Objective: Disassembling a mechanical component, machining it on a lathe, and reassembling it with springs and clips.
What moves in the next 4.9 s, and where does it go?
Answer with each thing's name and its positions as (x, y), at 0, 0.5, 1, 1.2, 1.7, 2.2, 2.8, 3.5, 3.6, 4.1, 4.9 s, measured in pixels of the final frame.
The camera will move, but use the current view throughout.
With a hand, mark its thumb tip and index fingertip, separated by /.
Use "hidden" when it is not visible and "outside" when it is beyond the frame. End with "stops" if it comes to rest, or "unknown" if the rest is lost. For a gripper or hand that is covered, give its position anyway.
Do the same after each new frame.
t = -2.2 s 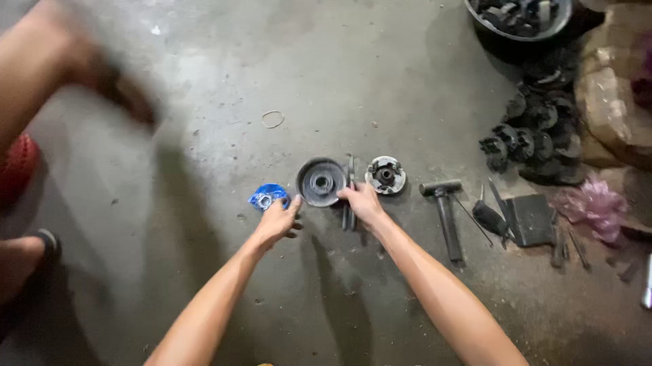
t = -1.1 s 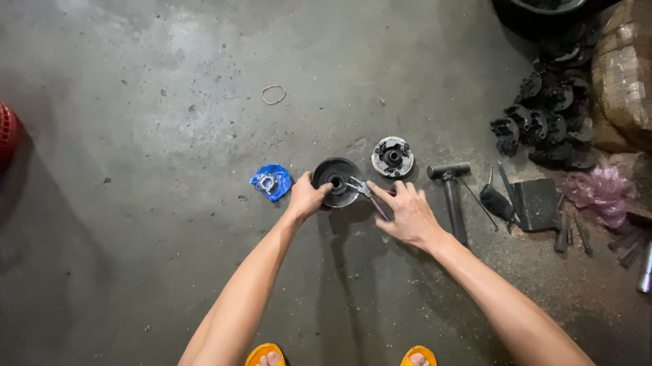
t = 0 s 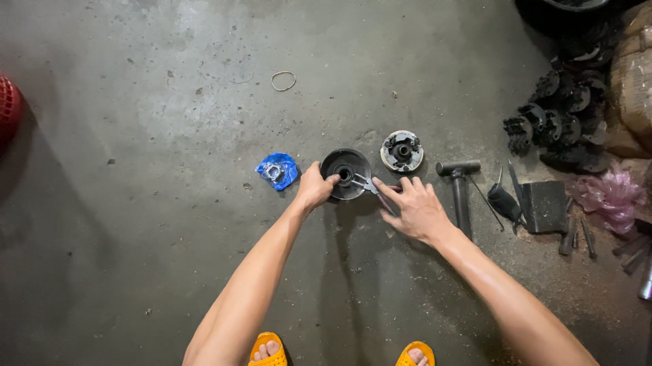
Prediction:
dark metal clutch drum with shaft: (345, 174) (346, 174) (345, 175) (345, 175) (345, 174) (345, 175) (350, 175) (349, 174) (349, 174) (346, 173) (348, 158)
red-handled snap ring pliers: (377, 193) (376, 193) (376, 191) (376, 191) (376, 191) (377, 194) (381, 196) (379, 194) (379, 194) (402, 215) (410, 218)
thin dark circlip: hidden hidden hidden hidden hidden hidden hidden hidden hidden (296, 139) (311, 151)
left hand: (338, 176)/(327, 173) (341, 176)/(330, 172) (341, 176)/(331, 171) (342, 177)/(332, 173) (340, 177)/(330, 171) (344, 178)/(333, 173) (330, 172)/(329, 161) (339, 176)/(344, 173) (337, 176)/(343, 174) (293, 140)/(288, 139) (325, 155)/(329, 175)
right hand: (384, 212)/(377, 181) (383, 215)/(376, 180) (384, 211)/(375, 178) (384, 210)/(373, 180) (387, 210)/(375, 183) (387, 213)/(373, 186) (389, 216)/(376, 187) (386, 213)/(373, 184) (383, 214)/(376, 182) (392, 219)/(408, 196) (378, 157)/(371, 165)

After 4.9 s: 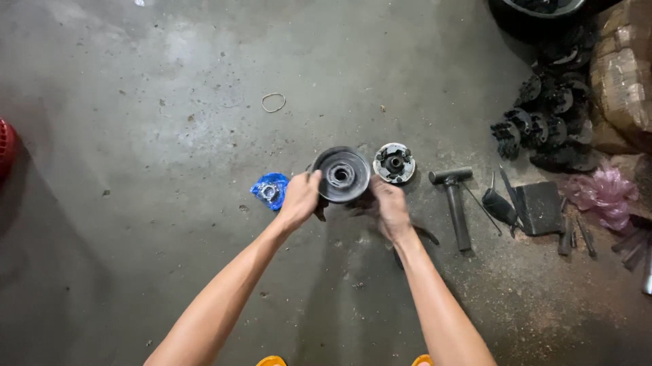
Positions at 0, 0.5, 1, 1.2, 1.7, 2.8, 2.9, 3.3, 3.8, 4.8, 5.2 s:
dark metal clutch drum with shaft: (341, 174) (329, 164) (319, 168) (348, 163) (356, 200) (308, 217) (308, 214) (305, 213) (305, 199) hidden hidden
left hand: (318, 173)/(323, 192) (299, 178)/(321, 189) (291, 218)/(300, 221) (297, 221)/(305, 223) (316, 211)/(332, 216) (286, 194)/(292, 223) (287, 198)/(293, 217) (307, 222)/(300, 194) (269, 186)/(291, 183) unknown
right hand: (370, 171)/(364, 179) (345, 150)/(356, 155) (328, 159)/(339, 161) (371, 155)/(369, 166) (365, 200)/(351, 192) (331, 222)/(315, 218) (329, 231)/(317, 222) (327, 215)/(327, 221) (387, 180)/(404, 175) (649, 116)/outside outside

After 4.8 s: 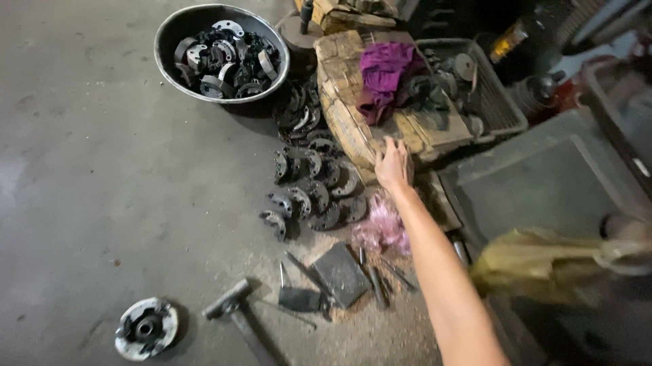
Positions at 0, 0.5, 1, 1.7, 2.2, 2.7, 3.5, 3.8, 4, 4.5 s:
dark dirty rag: (426, 97) (426, 97) (456, 66) (312, 156) outside outside hidden hidden outside outside
right hand: (381, 152)/(384, 140) (420, 110)/(419, 100) (480, 67)/(500, 43) (361, 89)/(352, 72) outside outside unknown

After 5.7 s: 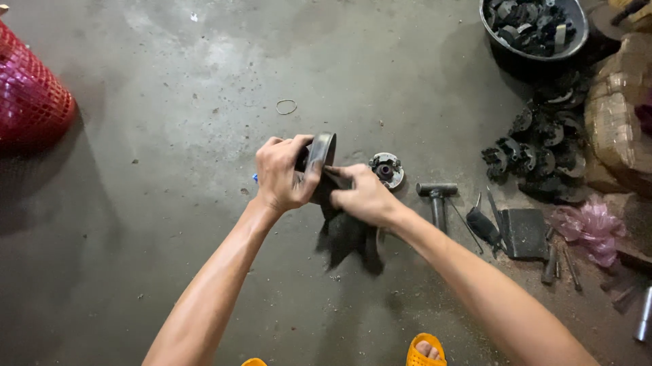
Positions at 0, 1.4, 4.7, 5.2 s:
dark metal clutch drum with shaft: (319, 163) (327, 185) hidden hidden
dark dirty rag: (346, 226) (422, 216) hidden hidden
left hand: (324, 161)/(316, 143) (320, 143)/(322, 167) unknown
right hand: (331, 204)/(318, 176) (356, 179)/(335, 180) unknown

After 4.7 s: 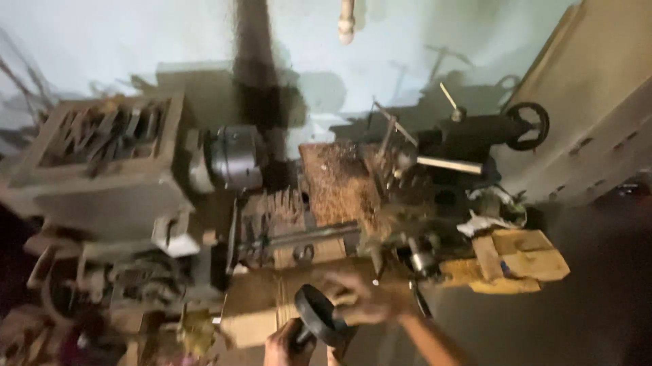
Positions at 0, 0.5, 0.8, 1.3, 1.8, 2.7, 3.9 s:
dark metal clutch drum with shaft: (319, 315) (307, 268) (300, 241) (289, 201) (313, 226) (320, 226) (320, 221)
T-handle lathe chuck key: hidden hidden hidden (245, 224) (245, 224) (224, 220) (216, 120)
right hand: (330, 310)/(316, 266) outside outside (295, 171)/(300, 144) (327, 212)/(317, 217) (339, 208)/(322, 211) (344, 209)/(324, 210)

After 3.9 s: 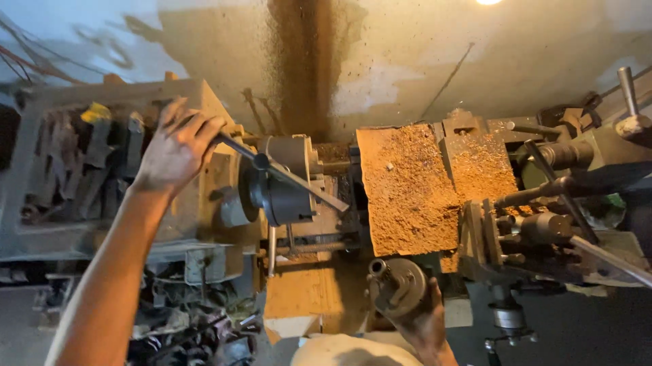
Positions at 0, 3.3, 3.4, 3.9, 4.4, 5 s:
dark metal clutch drum with shaft: (398, 287) (404, 250) (402, 248) (396, 258) (400, 249) (401, 247)
T-handle lathe chuck key: (265, 164) (258, 172) (264, 175) (253, 170) (262, 141) (268, 138)
left hand: (210, 136)/(217, 117) (228, 104)/(242, 97) (211, 169)/(217, 155) (248, 90)/(268, 77) (336, 112)/(345, 111) (337, 118)/(334, 121)
right hand: (434, 279)/(403, 266) (442, 243)/(404, 226) (440, 243)/(399, 227) (433, 249)/(400, 236) (436, 242)/(398, 229) (438, 243)/(403, 226)

